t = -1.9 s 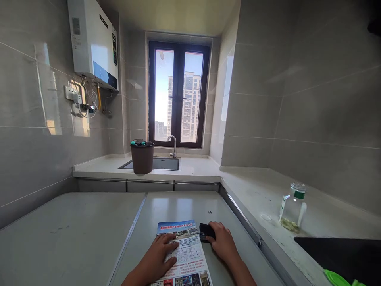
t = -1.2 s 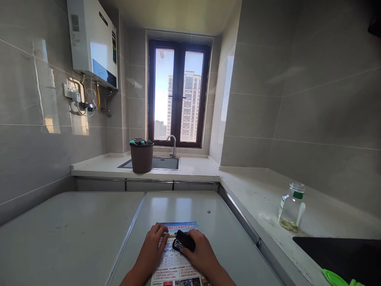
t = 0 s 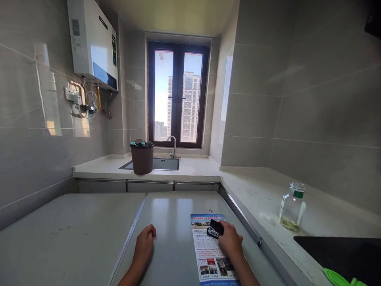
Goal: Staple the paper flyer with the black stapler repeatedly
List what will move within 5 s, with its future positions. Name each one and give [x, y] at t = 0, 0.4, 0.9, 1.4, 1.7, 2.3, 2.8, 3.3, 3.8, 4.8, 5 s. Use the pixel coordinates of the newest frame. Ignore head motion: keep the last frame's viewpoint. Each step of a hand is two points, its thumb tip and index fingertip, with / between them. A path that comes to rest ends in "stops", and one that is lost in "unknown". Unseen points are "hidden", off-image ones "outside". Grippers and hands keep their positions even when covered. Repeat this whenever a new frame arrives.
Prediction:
colorful printed paper flyer: [213, 248] [213, 248] [213, 248] [213, 248] [213, 248] [213, 248] [213, 248] [213, 248] [213, 248] [206, 247] [191, 249]
black stapler with red button: [215, 229] [207, 230] [207, 230] [207, 230] [208, 231] [207, 231] [207, 230] [207, 231] [208, 230] [204, 233] [189, 235]
left hand: [152, 233]/[153, 237] [154, 235]/[155, 239] [154, 235]/[155, 239] [154, 236]/[155, 239] [154, 235]/[155, 239] [153, 236]/[155, 239] [154, 236]/[155, 239] [154, 236]/[155, 240] [154, 236]/[155, 240] [143, 231]/[144, 234] [136, 227]/[137, 231]
right hand: [224, 236]/[216, 223] [216, 237]/[207, 225] [216, 238]/[207, 226] [216, 238]/[207, 227] [216, 238]/[207, 226] [216, 238]/[207, 226] [214, 238]/[207, 226] [216, 238]/[208, 227] [212, 233]/[209, 218] [204, 216]/[202, 212] [193, 218]/[190, 212]

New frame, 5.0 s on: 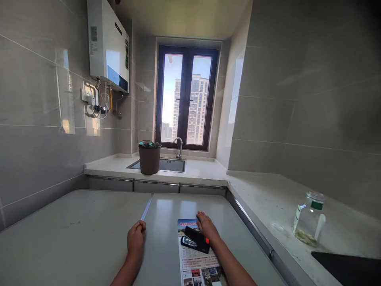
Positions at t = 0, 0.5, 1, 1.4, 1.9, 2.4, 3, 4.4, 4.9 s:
colorful printed paper flyer: [197, 255] [152, 259] [158, 258] [158, 258] [158, 258] [158, 258] [158, 258] [196, 263] [196, 262]
black stapler with red button: [196, 240] [152, 246] [152, 245] [152, 245] [152, 245] [152, 245] [152, 245] [192, 245] [192, 245]
left hand: [143, 228]/[144, 231] [131, 227]/[131, 228] [133, 226]/[132, 229] [134, 227]/[133, 229] [134, 227]/[133, 229] [135, 227]/[133, 230] [135, 226]/[133, 230] [175, 262]/[182, 240] [175, 257]/[181, 249]
right hand: [199, 222]/[196, 216] [165, 228]/[161, 216] [189, 224]/[187, 226] [230, 225]/[228, 229] [229, 226]/[227, 230] [228, 226]/[226, 229] [177, 241]/[169, 231] [201, 252]/[195, 237] [203, 236]/[203, 246]

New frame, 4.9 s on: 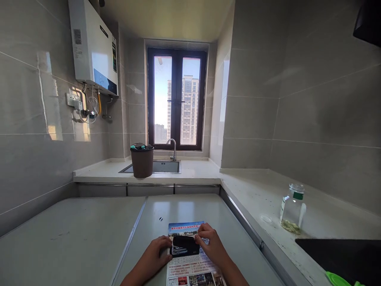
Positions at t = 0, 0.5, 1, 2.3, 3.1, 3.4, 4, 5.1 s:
left hand: [169, 259]/[175, 250] [169, 258]/[173, 251] [172, 253]/[173, 251] [165, 237]/[170, 239] [168, 246]/[169, 247] [169, 255]/[170, 253] [172, 274]/[171, 267] [161, 231]/[159, 248]
right hand: [196, 235]/[197, 245] [199, 236]/[207, 242] [191, 244]/[191, 239] [188, 249]/[180, 246] [192, 249]/[190, 241] [186, 249]/[183, 241] [173, 266]/[169, 266] [218, 228]/[212, 223]

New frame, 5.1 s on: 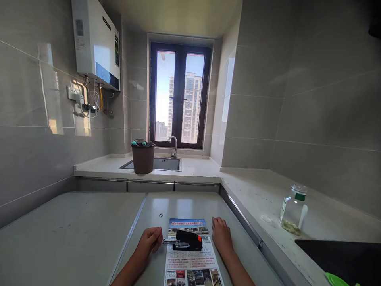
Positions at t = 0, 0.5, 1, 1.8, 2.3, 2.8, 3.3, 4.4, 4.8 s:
left hand: [161, 227]/[158, 244] [158, 224]/[155, 239] [157, 221]/[161, 219] [158, 231]/[165, 221] [159, 228]/[164, 230] [163, 226]/[166, 232] [169, 238]/[170, 238] [168, 244]/[172, 243] [168, 246]/[173, 247]
right hand: [217, 226]/[211, 221] [220, 229]/[212, 221] [220, 230]/[213, 225] [218, 228]/[212, 229] [219, 231]/[212, 229] [218, 232]/[212, 230] [199, 231]/[197, 230] [193, 251]/[186, 233] [191, 247]/[187, 233]

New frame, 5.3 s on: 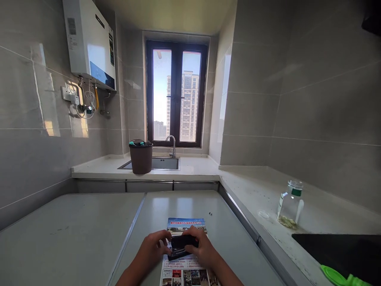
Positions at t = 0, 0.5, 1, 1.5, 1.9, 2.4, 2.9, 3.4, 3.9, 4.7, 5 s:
colorful printed paper flyer: [188, 257] [188, 257] [188, 257] [193, 258] [201, 258] [218, 259] [223, 256] [216, 260] [162, 257] [154, 255] [154, 255]
black stapler with red button: [183, 245] [181, 244] [180, 245] [185, 245] [194, 246] [212, 247] [217, 246] [213, 249] [158, 251] [148, 251] [148, 251]
left hand: [166, 250]/[170, 243] [164, 248]/[168, 245] [167, 248]/[167, 249] [166, 235]/[164, 242] [166, 236]/[164, 243] [166, 236]/[164, 244] [165, 234]/[162, 243] [154, 222]/[154, 229] [104, 224]/[113, 219] [117, 217]/[115, 232] [122, 216]/[118, 231]
right hand: [186, 248]/[184, 234] [184, 248]/[181, 235] [185, 250]/[181, 237] [189, 252]/[185, 236] [199, 255]/[196, 239] [218, 254]/[214, 239] [221, 222]/[217, 223] [204, 225]/[201, 215] [160, 229]/[156, 215] [202, 217]/[203, 227] [203, 221]/[204, 227]

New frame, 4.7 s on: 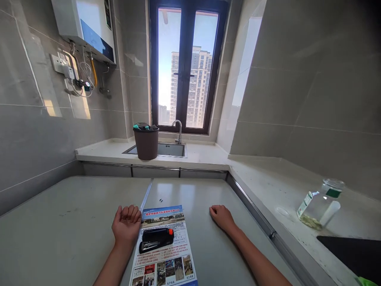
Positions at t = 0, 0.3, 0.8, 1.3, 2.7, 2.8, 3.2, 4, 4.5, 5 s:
colorful printed paper flyer: [163, 241] [163, 241] [163, 241] [163, 241] [163, 241] [163, 241] [168, 250] [186, 250] [194, 250] [194, 250]
black stapler with red button: [157, 239] [157, 239] [157, 239] [157, 239] [157, 239] [157, 239] [161, 241] [178, 243] [185, 237] [186, 226]
left hand: [125, 206]/[124, 221] [129, 205]/[127, 219] [132, 204]/[128, 218] [134, 203]/[129, 218] [139, 202]/[133, 219] [141, 203]/[133, 219] [145, 203]/[137, 219] [158, 206]/[150, 220] [174, 226]/[180, 225] [174, 231]/[180, 223]
right hand: [211, 208]/[212, 217] [213, 211]/[213, 217] [200, 217]/[202, 227] [199, 221]/[201, 230] [183, 237]/[179, 219] [176, 250]/[173, 222] [174, 249]/[169, 233] [188, 253]/[189, 242] [191, 241]/[192, 234] [190, 229]/[192, 223]

